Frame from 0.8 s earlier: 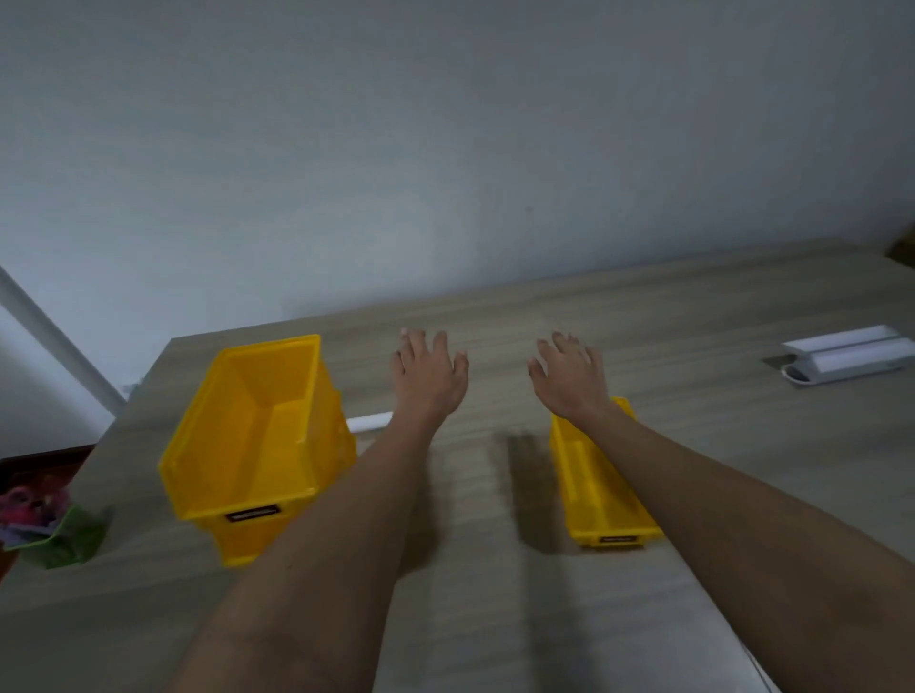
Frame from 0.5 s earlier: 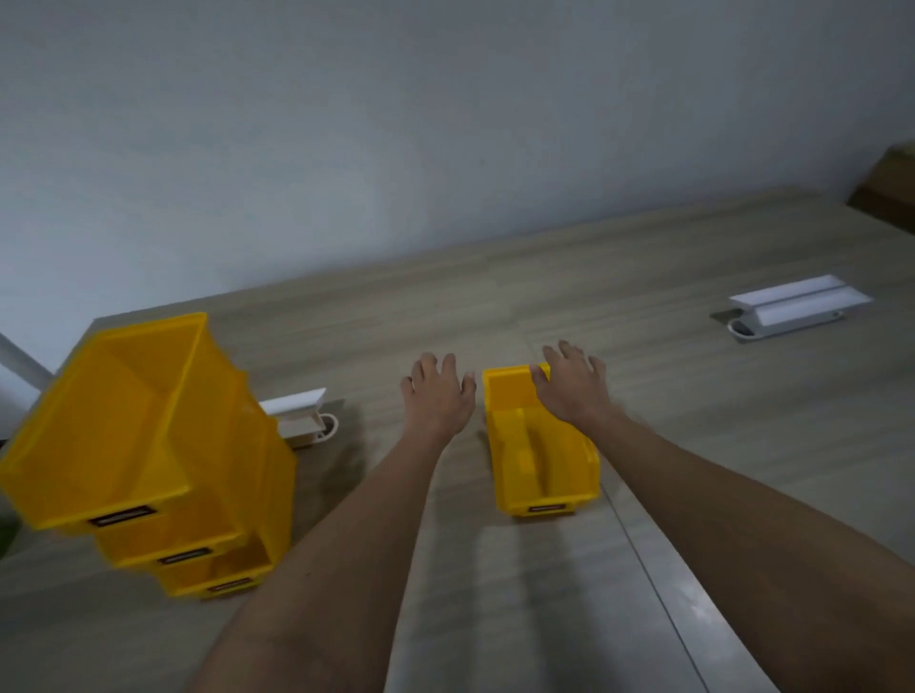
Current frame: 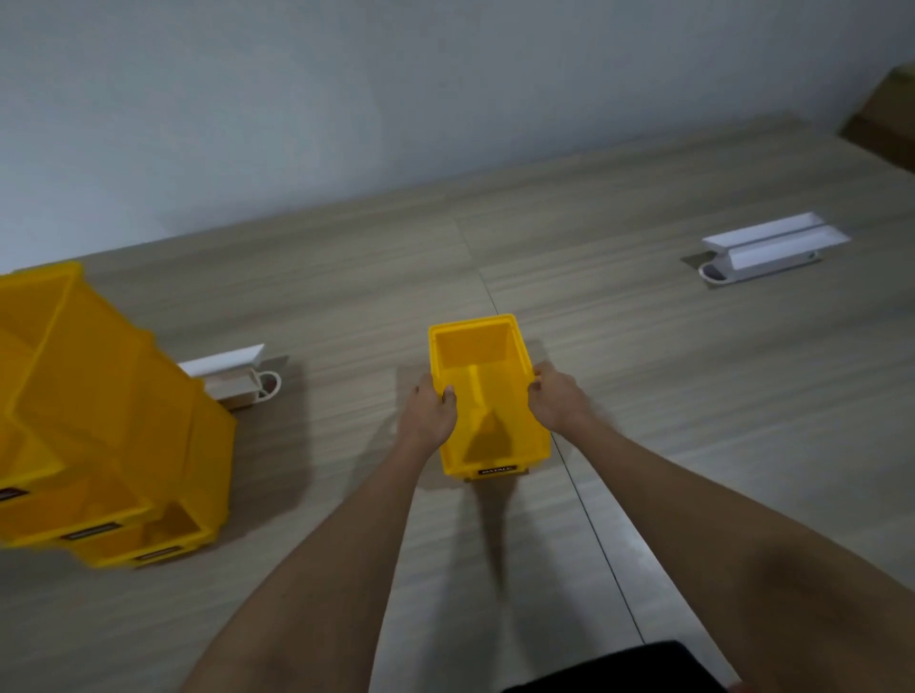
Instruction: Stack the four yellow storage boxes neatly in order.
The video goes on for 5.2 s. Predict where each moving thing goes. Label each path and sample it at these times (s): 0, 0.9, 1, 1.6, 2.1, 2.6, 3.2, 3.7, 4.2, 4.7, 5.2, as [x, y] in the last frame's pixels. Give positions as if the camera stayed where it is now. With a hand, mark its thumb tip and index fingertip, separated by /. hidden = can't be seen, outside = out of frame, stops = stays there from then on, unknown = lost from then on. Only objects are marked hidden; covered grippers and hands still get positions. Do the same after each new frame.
yellow storage box: [488, 396] [349, 335] [291, 308] outside outside outside outside outside outside stops
left hand: [452, 384]/[440, 384] [245, 272]/[257, 278] [160, 239]/[182, 246] outside outside outside outside outside outside outside outside
right hand: [532, 381]/[535, 380] [385, 267]/[393, 305] [327, 227]/[331, 262] outside outside outside outside outside outside outside [178, 447]/[206, 397]

